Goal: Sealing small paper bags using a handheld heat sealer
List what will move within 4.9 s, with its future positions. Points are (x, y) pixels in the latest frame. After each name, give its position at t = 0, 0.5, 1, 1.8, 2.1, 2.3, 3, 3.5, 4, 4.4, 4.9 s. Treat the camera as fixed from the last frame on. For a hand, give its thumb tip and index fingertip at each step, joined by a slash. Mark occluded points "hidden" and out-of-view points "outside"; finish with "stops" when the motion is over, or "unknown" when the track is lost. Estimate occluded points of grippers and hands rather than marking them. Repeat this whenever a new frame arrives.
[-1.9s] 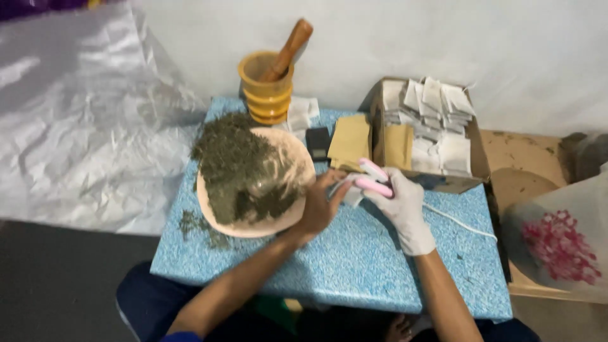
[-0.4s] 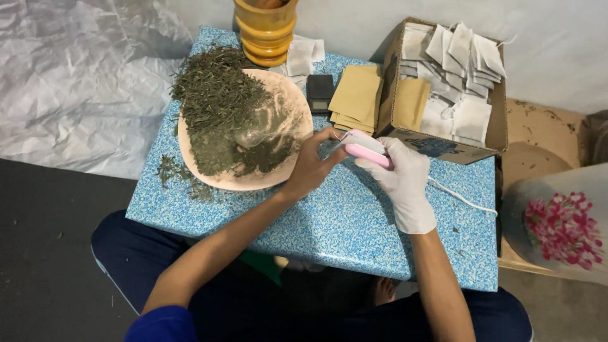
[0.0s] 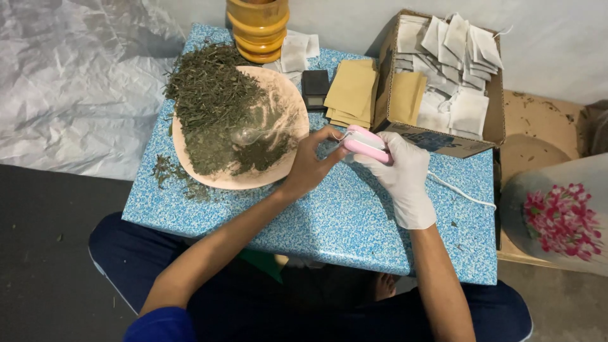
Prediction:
white tea bag: (353, 147) (351, 151) (342, 149) (343, 153) (346, 156) (346, 157) (348, 155) (344, 151) (344, 150) (343, 147) (339, 141)
left hand: (349, 148)/(344, 144) (349, 146)/(343, 142) (355, 158)/(351, 131) (356, 165)/(354, 139) (350, 155)/(349, 147) (349, 150)/(346, 148) (349, 146)/(347, 148) (348, 144)/(345, 147) (347, 142)/(345, 144) (344, 139)/(342, 140) (339, 133)/(335, 137)

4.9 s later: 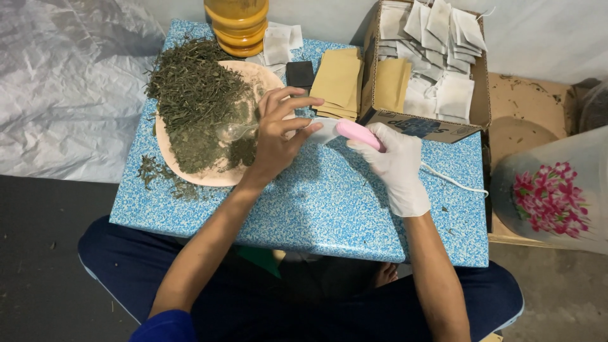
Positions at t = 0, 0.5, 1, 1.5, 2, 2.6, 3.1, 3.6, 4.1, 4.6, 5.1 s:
pink handheld heat sealer: (361, 135) (372, 131) (364, 132) (362, 134) (356, 136) (354, 138) (352, 140) (344, 139) (350, 144) stops
white tea bag: (324, 131) (319, 122) (327, 130) (329, 136) (335, 138) (333, 145) (332, 143) (332, 148) (328, 147) (330, 150) (335, 154)
left hand: (323, 123)/(319, 127) (310, 116)/(308, 124) (320, 125)/(320, 131) (324, 130)/(325, 134) (328, 132)/(325, 138) (333, 137)/(330, 137) (337, 145)/(337, 119) (336, 144)/(335, 133) (344, 151)/(344, 138) (346, 155)/(344, 139) (346, 156)/(343, 149)
right hand: (345, 144)/(365, 138) (354, 139)/(368, 134) (349, 147)/(370, 125) (343, 149)/(363, 131) (342, 151)/(362, 133) (337, 152)/(359, 136) (337, 152)/(354, 139) (333, 153)/(351, 137) (371, 135)/(371, 143) (371, 138)/(375, 146) (374, 138)/(375, 147)

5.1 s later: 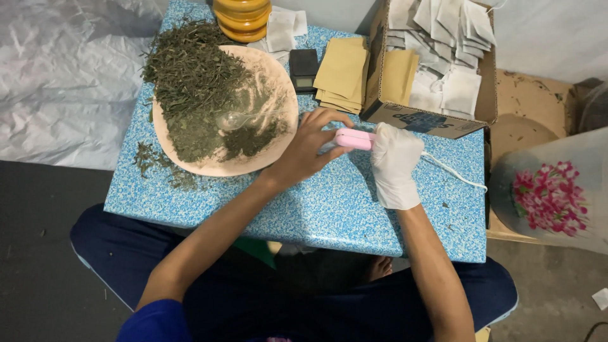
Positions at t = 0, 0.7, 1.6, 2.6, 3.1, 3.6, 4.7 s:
pink handheld heat sealer: (358, 140) (364, 137) (374, 132) (389, 132) (372, 147) (371, 158) (394, 152)
white tea bag: (339, 147) (347, 145) (345, 135) (339, 129) (336, 157) (333, 161) (332, 165)
left hand: (352, 149)/(348, 142) (356, 142)/(348, 148) (349, 138)/(345, 142) (332, 129)/(329, 140) (335, 149)/(338, 137) (332, 135)/(336, 123) (330, 141)/(332, 110)
right hand: (380, 132)/(380, 141) (389, 128)/(382, 135) (402, 120)/(391, 133) (410, 116)/(395, 137) (378, 132)/(390, 148) (372, 133)/(388, 145) (315, 113)/(340, 80)

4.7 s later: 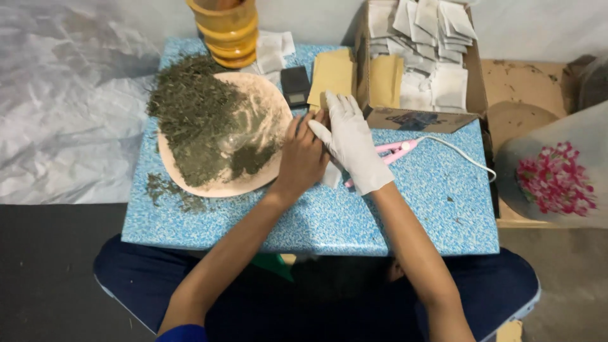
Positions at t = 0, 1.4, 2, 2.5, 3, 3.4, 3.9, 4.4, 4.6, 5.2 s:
brown paper pouch: (332, 77) (329, 80) (331, 78) (332, 80) (339, 74) (342, 85) (337, 112) (309, 116) (310, 127) (305, 125)
left hand: (328, 150)/(326, 120) (329, 150)/(322, 127) (330, 152)/(323, 121) (333, 142)/(332, 110) (336, 139)/(333, 106) (326, 129)/(319, 97) (310, 124)/(308, 105) (282, 115)/(274, 93) (290, 121)/(289, 99) (334, 156)/(320, 114)
right hand: (309, 126)/(330, 91) (323, 119)/(324, 115) (329, 118)/(327, 104) (337, 107)/(347, 80) (355, 102)/(358, 79) (371, 91)/(374, 84) (372, 111)/(378, 102) (343, 125)/(351, 116) (336, 132)/(338, 126) (342, 140)/(333, 133)

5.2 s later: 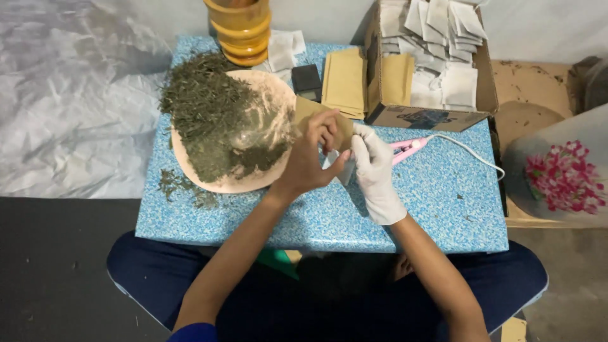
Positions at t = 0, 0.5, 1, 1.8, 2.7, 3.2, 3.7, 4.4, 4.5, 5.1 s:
brown paper pouch: (321, 122) (338, 141) (339, 139) (343, 140) (345, 138) (347, 142) stops
left hand: (348, 153)/(336, 111) (366, 165)/(356, 113) (361, 157)/(352, 112) (364, 162)/(359, 127) (359, 157)/(338, 154) (350, 153)/(335, 153) (348, 155)/(336, 156) (342, 152)/(333, 154) (342, 153)/(333, 155) (352, 153)/(341, 149)
right hand: (356, 137)/(346, 131) (353, 133)/(350, 137) (354, 135)/(357, 150) (345, 141)/(350, 146) (349, 147)/(355, 157) (344, 153)/(351, 156) (339, 153)/(347, 154) (342, 150)/(348, 153) stops

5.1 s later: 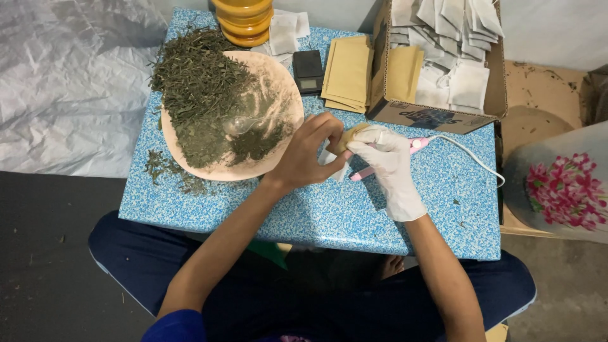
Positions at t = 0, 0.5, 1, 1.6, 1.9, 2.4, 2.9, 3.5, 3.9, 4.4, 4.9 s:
brown paper pouch: (350, 136) (349, 139) (354, 135) (355, 132) (354, 131) (354, 125) (365, 118) (350, 112) (351, 121) (374, 101) (352, 151)
left hand: (349, 149)/(338, 143) (348, 150)/(337, 150) (352, 151)/(340, 151) (355, 152)/(342, 150) (355, 150)/(342, 149) (350, 140)/(341, 144) (340, 141)/(337, 144) (334, 142)/(342, 130) (338, 146)/(348, 135) (359, 162)/(343, 136) (371, 180)/(369, 114)
right hand: (339, 146)/(349, 144) (339, 152)/(350, 152) (347, 146)/(351, 147) (345, 145)/(350, 152) (349, 141)/(351, 147) (346, 140)/(350, 148) (355, 135)/(358, 141) (343, 138)/(345, 144) (345, 137)/(344, 129) (361, 137)/(358, 136) (350, 166)/(341, 151)

